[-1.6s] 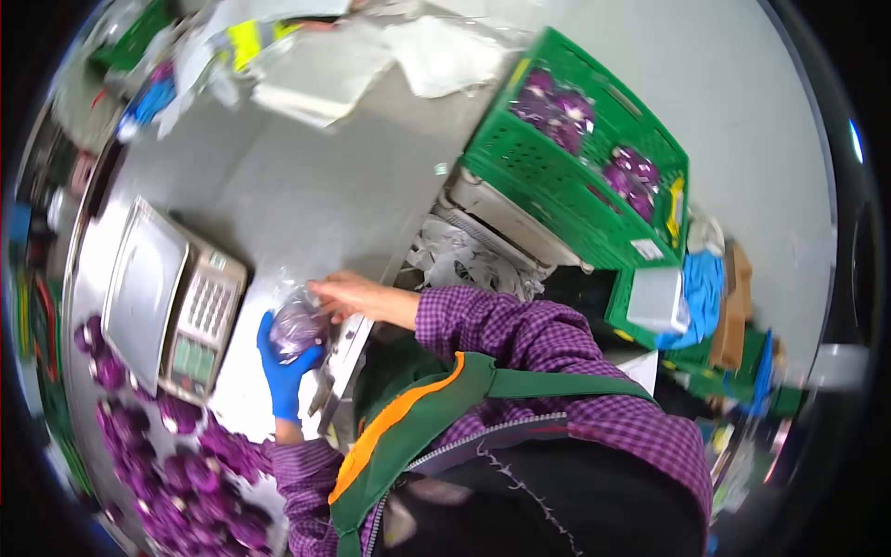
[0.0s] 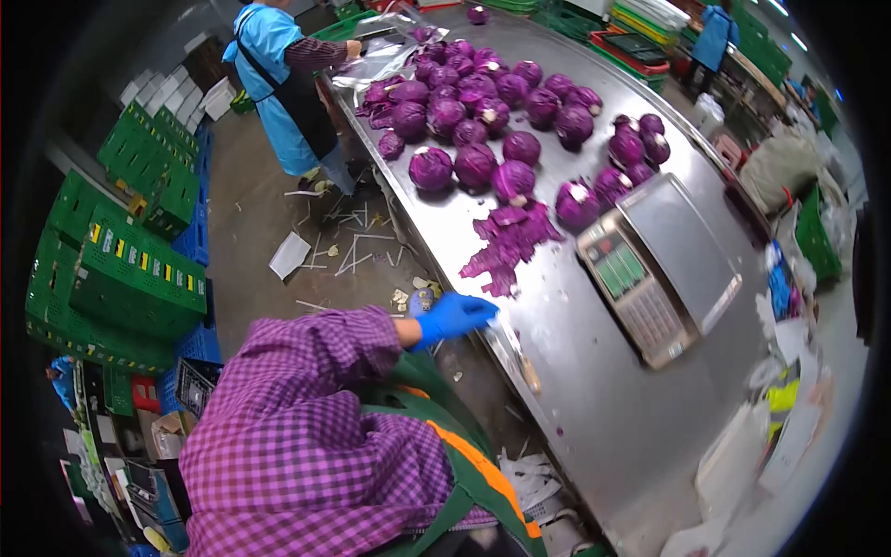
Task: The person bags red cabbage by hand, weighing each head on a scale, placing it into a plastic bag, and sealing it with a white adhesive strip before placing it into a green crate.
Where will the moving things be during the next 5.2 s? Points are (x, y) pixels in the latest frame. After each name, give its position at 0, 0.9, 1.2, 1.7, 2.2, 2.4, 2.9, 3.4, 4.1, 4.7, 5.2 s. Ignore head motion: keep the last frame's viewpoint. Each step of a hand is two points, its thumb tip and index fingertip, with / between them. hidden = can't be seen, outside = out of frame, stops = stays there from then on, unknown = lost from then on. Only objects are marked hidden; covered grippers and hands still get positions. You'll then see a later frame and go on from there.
stack of clear plastic bags: (373, 63) (369, 52) (373, 52) (379, 58) (364, 66) (353, 71) (426, 157) (719, 361) (677, 412) stops
red cabbage: (574, 124) (574, 124) (574, 124) (574, 124) (571, 117) (568, 117) (693, 223) (764, 305) stops
clear plastic bag: hidden hidden hidden hidden hidden hidden hidden hidden hidden (671, 419) (644, 336)
left hand: (473, 285)/(478, 277) (384, 71)/(379, 70) (381, 68)/(379, 71) (356, 44)/(355, 45) (333, 52)/(340, 50) (328, 54)/(335, 53) (396, 100)/(413, 87) (676, 439)/(677, 442) (661, 417)/(662, 417) (670, 400)/(677, 414) (672, 279)/(686, 278)
right hand: (679, 522)/(685, 515) (495, 236)/(513, 239) (493, 214)/(501, 220) (570, 226)/(578, 227) (562, 109)/(599, 122) (580, 109)/(582, 125) (683, 216)/(713, 223) (705, 415)/(710, 408) (689, 458)/(703, 458) (646, 453)/(655, 442) (689, 347)/(681, 340)

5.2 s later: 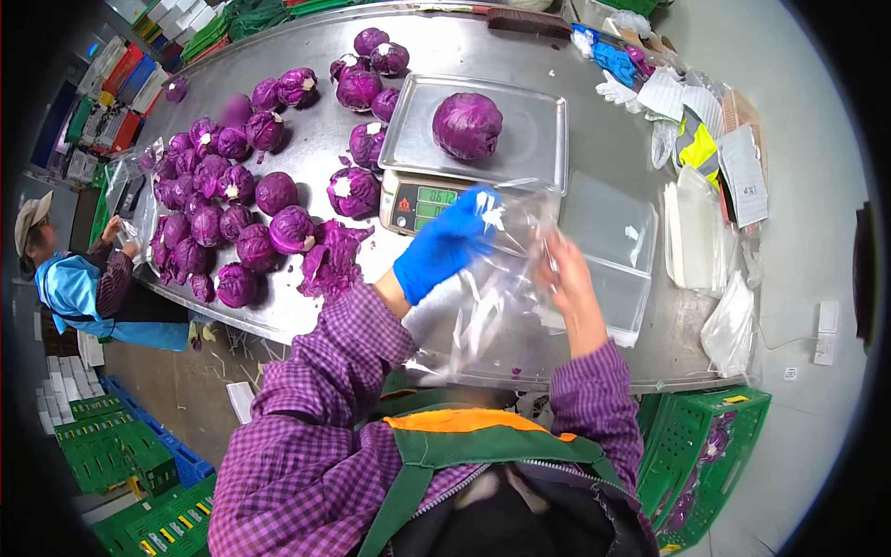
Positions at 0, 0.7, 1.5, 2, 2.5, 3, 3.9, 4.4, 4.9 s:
red cabbage: (466, 125) (472, 152) (563, 343) (627, 383) (575, 360) (558, 364) (577, 375) (567, 359) (567, 359)
clear plastic bag: (494, 278) (463, 180) (550, 350) (632, 381) (581, 369) (559, 390) (569, 413) (559, 420) (567, 427)
white adhesive backing strip: hidden hidden hidden (681, 382) (615, 396) (538, 440) (538, 453) (529, 462) (574, 483)
left hand: (470, 216)/(487, 194) (439, 125)/(462, 122) (541, 291)/(559, 295) (605, 333)/(623, 340) (557, 375)/(567, 369) (532, 369)/(552, 372) (561, 403)/(576, 399) (507, 424)/(506, 429) (512, 440)/(512, 442)
right hand: (553, 234)/(540, 234) (517, 124)/(520, 132) (618, 305)/(605, 304) (700, 399)/(690, 394) (543, 404)/(546, 396) (630, 338)/(649, 330) (610, 415)/(611, 404) (579, 474)/(597, 458) (510, 469)/(516, 464)

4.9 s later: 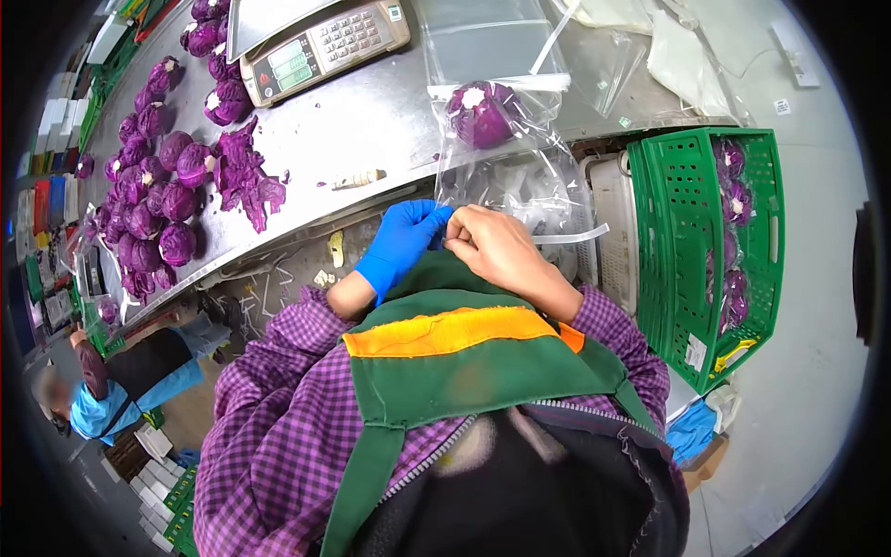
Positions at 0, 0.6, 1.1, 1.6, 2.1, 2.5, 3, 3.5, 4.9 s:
red cabbage: (482, 114) (482, 114) (482, 114) (476, 115) (486, 103) (600, 169) (758, 273) (729, 244) (602, 512)
clear plastic bag: (504, 167) (491, 167) (481, 113) (475, 113) (492, 102) (608, 167) (768, 282) (735, 243) (598, 524)
green crate of bagged cabbages: (707, 251) (707, 251) (707, 251) (707, 251) (707, 251) (707, 251) (707, 251) (707, 251) (580, 445)
left hand: (445, 211)/(453, 219) (413, 199)/(414, 137) (424, 130)/(444, 134) (425, 96)/(426, 101) (487, 124)/(496, 69) (590, 112)/(603, 156) (676, 205)/(665, 208) (755, 209)/(733, 216) (796, 337)/(774, 326)
right hand: (455, 244)/(461, 236) (590, 242)/(590, 203) (545, 116)/(537, 109) (528, 96)/(524, 110) (516, 97)/(508, 98) (653, 179)/(627, 166) (768, 309)/(768, 295) (747, 255)/(740, 258) (486, 554)/(478, 545)

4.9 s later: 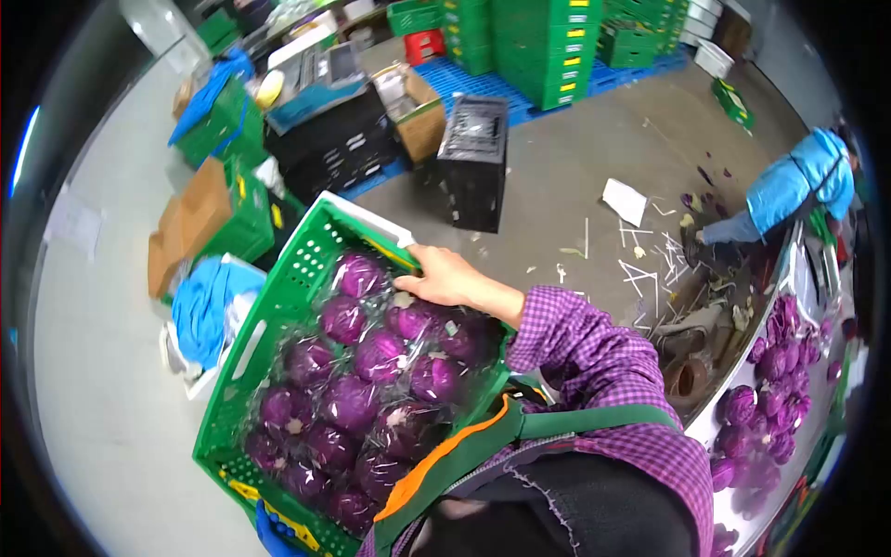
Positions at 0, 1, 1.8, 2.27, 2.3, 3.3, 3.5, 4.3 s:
red cabbage: (309, 362) (581, 68) (598, 80) (555, 104) (556, 104) hidden hidden hidden
clear plastic bag: (306, 359) (581, 67) (598, 79) (556, 103) (557, 104) hidden hidden hidden
green crate of bagged cabbages: (355, 390) (565, 99) (583, 89) (540, 107) (541, 107) (518, 81) (518, 81) hidden
left hand: (259, 513)/(269, 503) (480, 50)/(479, 60) (540, 63)/(538, 64) (510, 85)/(509, 85) (508, 85)/(507, 85) (550, 104)/(546, 111) (576, 150)/(574, 158) (620, 329)/(618, 335)
right hand: (387, 287)/(398, 267) (671, 132)/(673, 132) (651, 126)/(651, 130) (601, 146)/(596, 147) (598, 144)/(592, 145) (547, 95)/(546, 101) (548, 97)/(549, 100) (500, 249)/(504, 251)

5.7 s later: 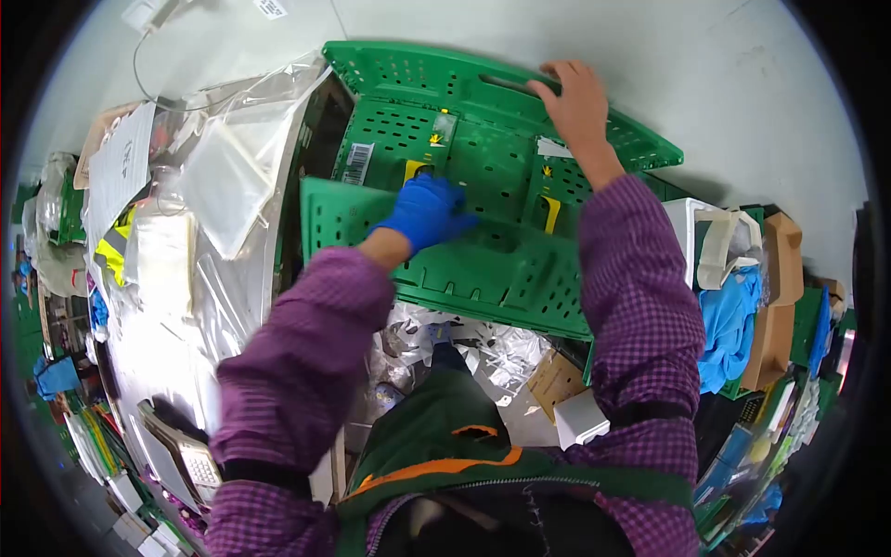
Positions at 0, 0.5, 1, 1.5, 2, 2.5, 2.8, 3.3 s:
empty green folding crate: (480, 188) (491, 200) (472, 207) (465, 207) (467, 216) (472, 215) (472, 210) (484, 216)
white paper label: hidden hidden (382, 252) (383, 255) (379, 251) (387, 260) (418, 255) (468, 248)
left hand: (464, 229)/(458, 205) (440, 223)/(420, 189) (356, 122)/(363, 119) (379, 136)/(382, 137) (408, 160)/(407, 155) (406, 168)/(403, 160) (418, 203)/(407, 177) (433, 223)/(422, 183)
right hand: (538, 89)/(553, 77) (515, 243)/(544, 208) (411, 237)/(392, 221) (386, 234)/(386, 228) (429, 272)/(428, 261) (392, 244)/(385, 240) (430, 301)/(423, 291) (502, 239)/(515, 207)

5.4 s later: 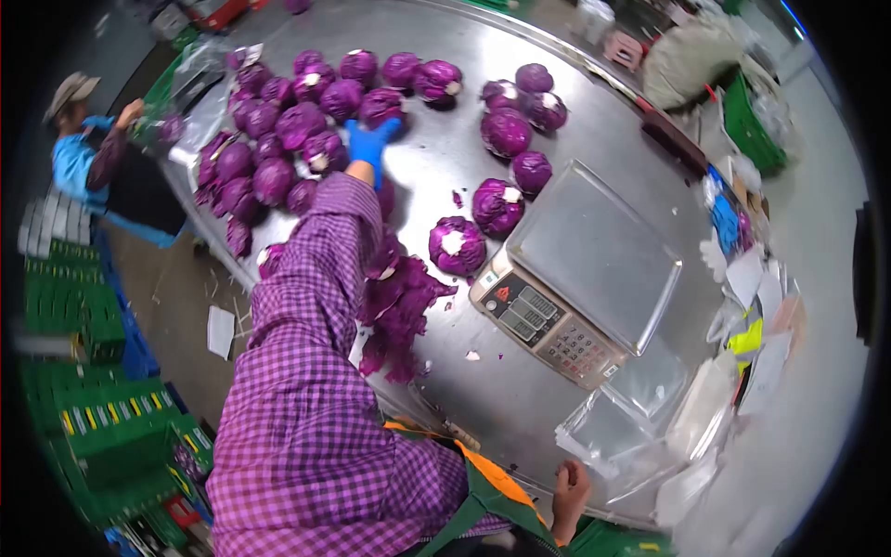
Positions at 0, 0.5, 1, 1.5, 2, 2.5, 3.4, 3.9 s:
red cabbage: (381, 110) (401, 105) (600, 240) (586, 253) stops
clear plastic bag: hidden hidden hidden (634, 456) (604, 458) (571, 462) (581, 491) (534, 423)
left hand: (395, 120)/(354, 116) (400, 95)/(406, 95) (597, 275)/(623, 216) (593, 452)/(608, 427) (585, 437)/(582, 430) (566, 474)/(567, 463) (539, 483)/(553, 471) (532, 413)/(542, 384)
right hand: (565, 467)/(566, 462) (570, 435)/(572, 429) (598, 441)/(607, 440) (621, 481)/(626, 478) (564, 503)/(568, 497) (576, 459)/(577, 449) (620, 523)/(611, 514) (604, 412)/(602, 406)

